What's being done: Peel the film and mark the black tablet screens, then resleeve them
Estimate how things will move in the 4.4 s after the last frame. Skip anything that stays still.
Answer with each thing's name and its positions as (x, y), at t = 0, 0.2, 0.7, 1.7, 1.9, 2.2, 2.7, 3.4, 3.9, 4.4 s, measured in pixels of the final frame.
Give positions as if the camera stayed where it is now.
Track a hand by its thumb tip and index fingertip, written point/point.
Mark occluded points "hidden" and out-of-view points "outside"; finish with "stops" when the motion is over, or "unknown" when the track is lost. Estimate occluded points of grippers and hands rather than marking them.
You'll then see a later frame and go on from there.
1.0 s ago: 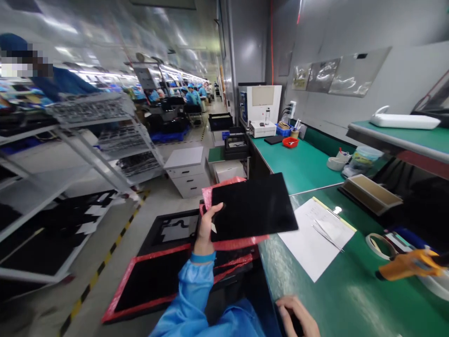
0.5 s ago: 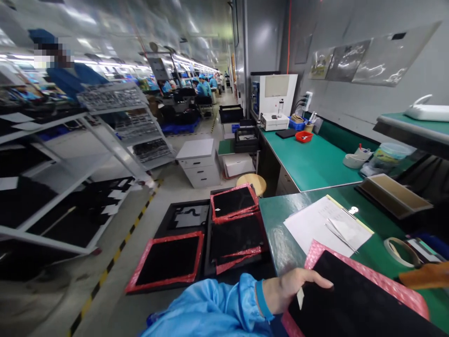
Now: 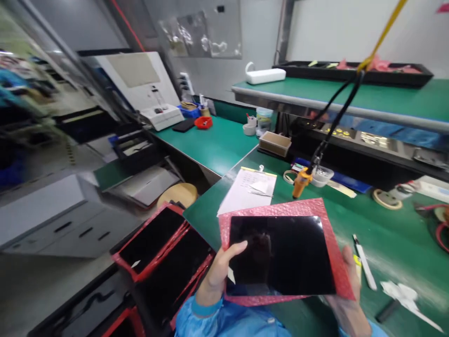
black tablet: (279, 256) (288, 257) (296, 254) (309, 281) (314, 284) (316, 280) (314, 278) (298, 273) (300, 267) (307, 261)
pink bubble wrap sleeve: (284, 251) (289, 253) (294, 252) (322, 269) (325, 270) (322, 266) (318, 255) (298, 243) (259, 232) (263, 227)
left hand: (247, 240)/(246, 238) (259, 232)/(260, 238) (263, 257)/(259, 210) (279, 238)/(286, 221) (283, 240)/(290, 222) (285, 247)/(290, 227) (283, 260)/(288, 238) (284, 236)/(286, 224) (250, 212)/(243, 203) (266, 244)/(257, 258)
right hand: (334, 244)/(317, 243) (329, 255)/(321, 246) (320, 280)/(318, 264) (355, 306)/(359, 288) (350, 309)/(358, 296) (347, 305)/(353, 296) (335, 290)/(346, 291) (313, 279)/(314, 290) (324, 254)/(307, 255) (331, 255)/(316, 255)

